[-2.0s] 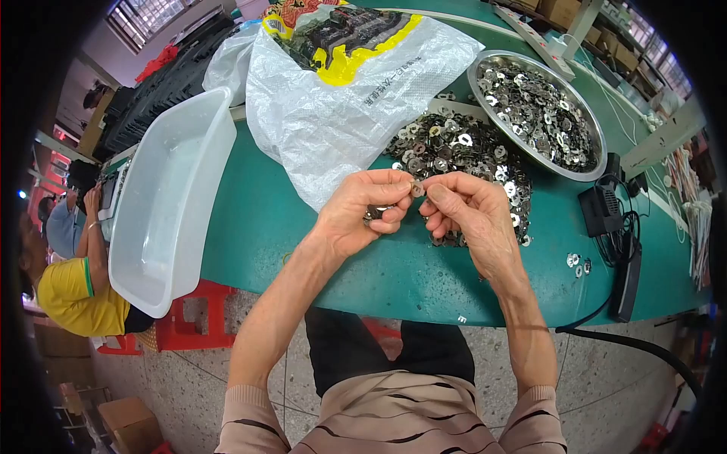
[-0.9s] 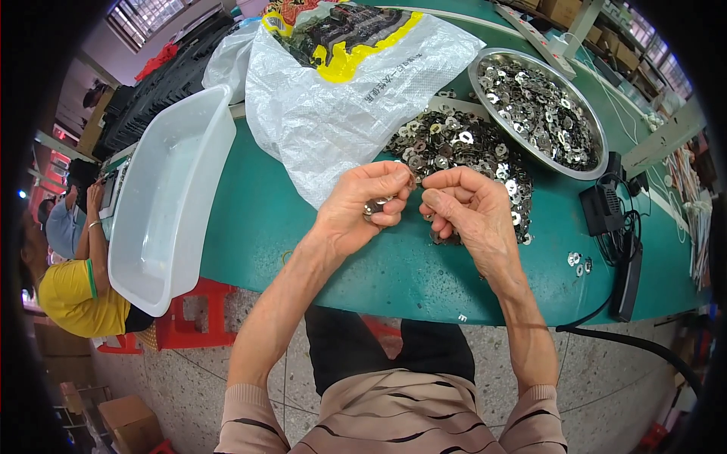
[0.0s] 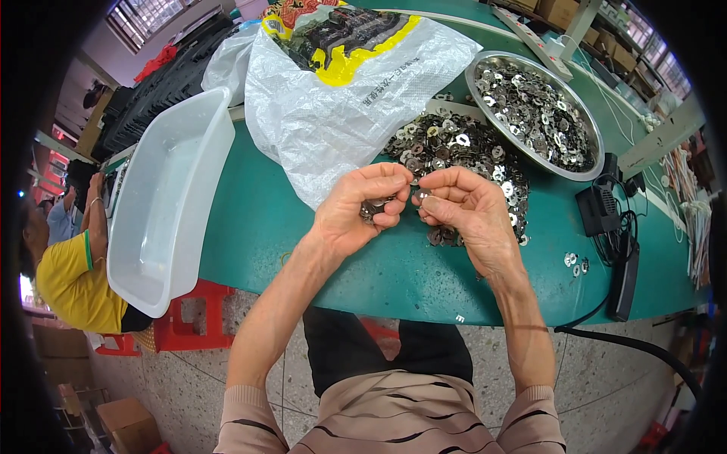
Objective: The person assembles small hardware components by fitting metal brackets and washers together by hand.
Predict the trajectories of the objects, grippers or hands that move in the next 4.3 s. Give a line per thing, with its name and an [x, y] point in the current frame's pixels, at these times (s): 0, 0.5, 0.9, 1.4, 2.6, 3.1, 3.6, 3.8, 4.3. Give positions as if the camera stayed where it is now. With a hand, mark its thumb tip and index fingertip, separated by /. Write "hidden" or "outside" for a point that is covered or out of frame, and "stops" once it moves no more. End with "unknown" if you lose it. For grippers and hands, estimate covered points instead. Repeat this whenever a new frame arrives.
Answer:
handful of metal washers: [374, 208] [380, 219] [380, 218] [377, 206] [368, 211] [385, 198] [384, 197] [384, 197] [366, 212]
left hand: [398, 175]/[408, 176] [419, 193]/[422, 189] [416, 186]/[418, 188] [398, 175]/[401, 188] [400, 176]/[406, 178] [420, 198]/[421, 196] [419, 201]/[419, 199] [418, 199]/[417, 198] [404, 183]/[406, 184]
right hand: [427, 199]/[421, 187] [431, 194]/[428, 188] [427, 193]/[426, 190] [433, 216]/[437, 204] [430, 208]/[429, 203] [435, 198]/[431, 183] [430, 204]/[426, 183] [430, 201]/[427, 185] [427, 208]/[428, 204]

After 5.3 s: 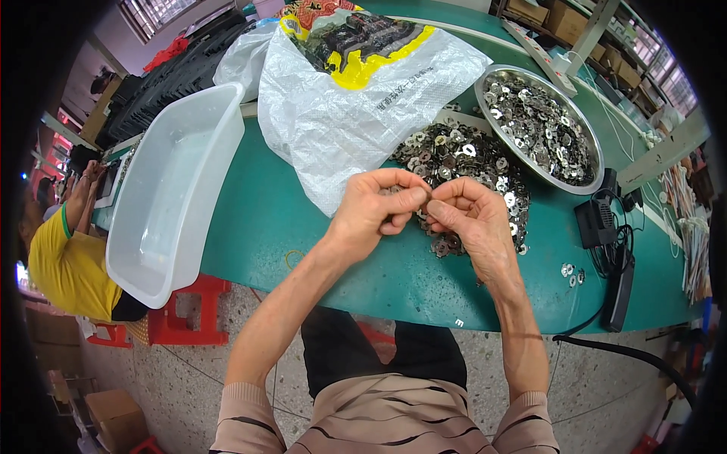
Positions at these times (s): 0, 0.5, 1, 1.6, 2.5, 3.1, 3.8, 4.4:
handful of metal washers: [389, 201] [372, 204] [370, 203] [389, 201] [386, 193] [383, 214] [389, 193] [389, 207]
slotted metal washer: hidden hidden [427, 212] [428, 198] [424, 199] [425, 193] stops
left hand: [422, 195]/[426, 192] [391, 165]/[402, 173] [391, 167]/[408, 164] [423, 198]/[425, 195] [418, 191]/[417, 188] [417, 190]/[418, 192] [421, 194]/[421, 190] [421, 194]/[426, 190]
right hand: [433, 205]/[433, 202] [429, 223]/[429, 206] [433, 212]/[440, 209] [434, 203]/[436, 202] [432, 211]/[431, 204] [437, 202]/[438, 196] [442, 199]/[432, 194] [437, 201]/[443, 185]

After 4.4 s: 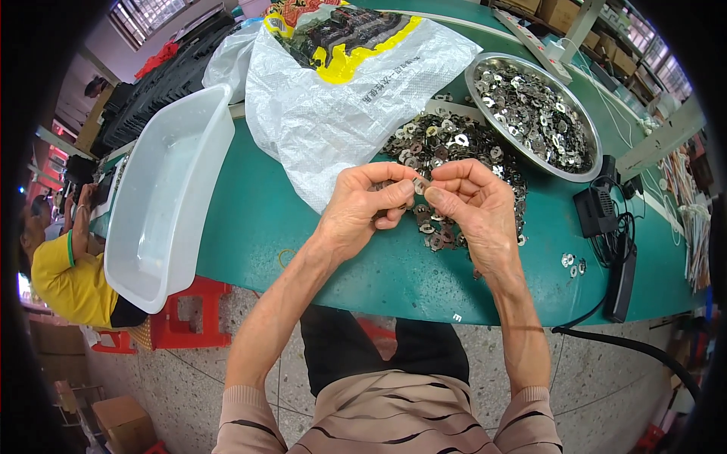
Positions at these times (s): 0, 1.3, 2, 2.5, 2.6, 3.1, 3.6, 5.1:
left hand: [412, 186]/[418, 182] [379, 165]/[391, 173] [389, 168]/[395, 174] [411, 185]/[414, 180] [410, 184]/[414, 180] [385, 166]/[393, 173] [394, 172]/[409, 170] [389, 168]/[397, 175]
right hand: [429, 193]/[435, 176] [411, 217]/[413, 204] [437, 182]/[428, 172] [425, 187]/[418, 179] [428, 187]/[421, 180] [431, 186]/[425, 179] [437, 182]/[428, 176] [427, 203]/[427, 198]

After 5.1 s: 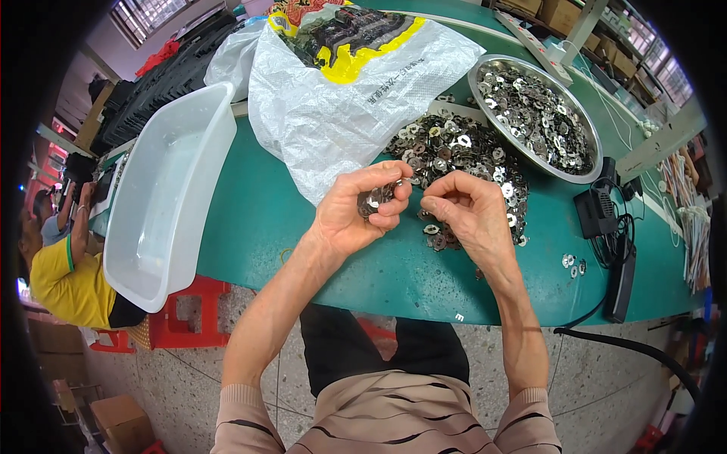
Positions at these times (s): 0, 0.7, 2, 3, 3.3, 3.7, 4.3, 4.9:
handful of metal washers: [374, 200] [384, 221] [383, 202] [390, 201] [393, 205] [390, 202] [389, 216] [380, 207]
slotted metal washer: [425, 201] [433, 187] hidden hidden hidden hidden hidden hidden
slotted metal washer: hidden hidden hidden [432, 168] [433, 169] [432, 169] [429, 192] [416, 185]
left hand: [393, 168]/[400, 175] [422, 193]/[424, 193] [407, 172]/[405, 182] [416, 173]/[416, 180] [423, 175]/[424, 181] [415, 181]/[427, 173] [420, 191]/[428, 187] [407, 184]/[414, 174]
right hand: [429, 203]/[429, 199] [437, 194]/[440, 174] [427, 217]/[430, 210] [443, 181]/[442, 175] [452, 176]/[452, 171] [441, 184]/[445, 172] [427, 205]/[436, 184] [433, 196]/[429, 181]

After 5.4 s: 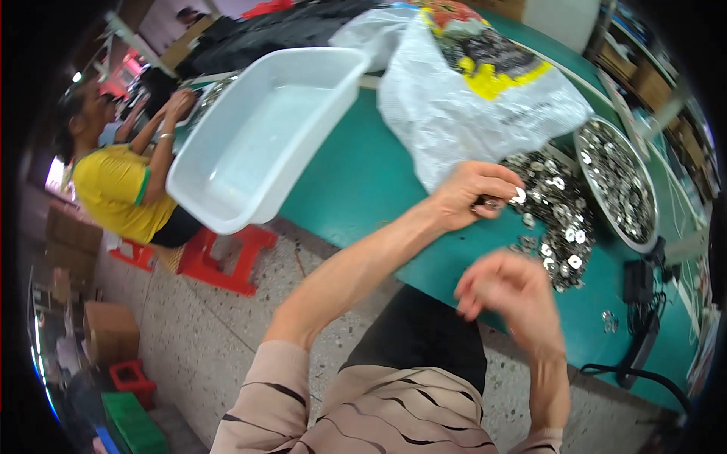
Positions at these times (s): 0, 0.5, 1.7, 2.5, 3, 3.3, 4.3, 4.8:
left hand: [514, 195]/[518, 188] [518, 197]/[524, 190] [508, 194]/[517, 192] [497, 188]/[509, 187] [504, 190]/[513, 188] stops

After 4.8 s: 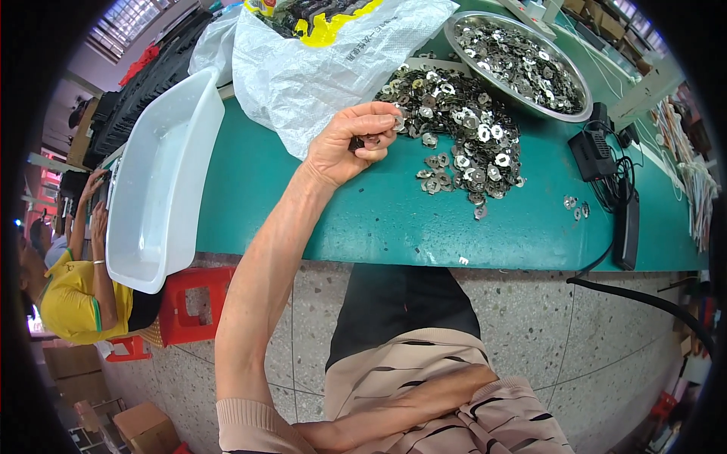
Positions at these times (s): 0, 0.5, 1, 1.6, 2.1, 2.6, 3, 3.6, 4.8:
handful of metal washers: [365, 142] [368, 140] [365, 142] [367, 142] [367, 143] [349, 115] [373, 104] [363, 134] [370, 139]
slotted metal washer: [398, 120] [402, 122] [402, 123] [404, 123] [401, 123] [388, 85] [421, 81] [396, 119] hidden
left hand: [388, 120]/[398, 114] [391, 119]/[401, 113] [390, 120]/[400, 114] [392, 120]/[403, 114] [389, 122]/[399, 114] [370, 87]/[384, 78] [409, 79]/[421, 72] [389, 116]/[392, 110] [381, 106]/[389, 119]

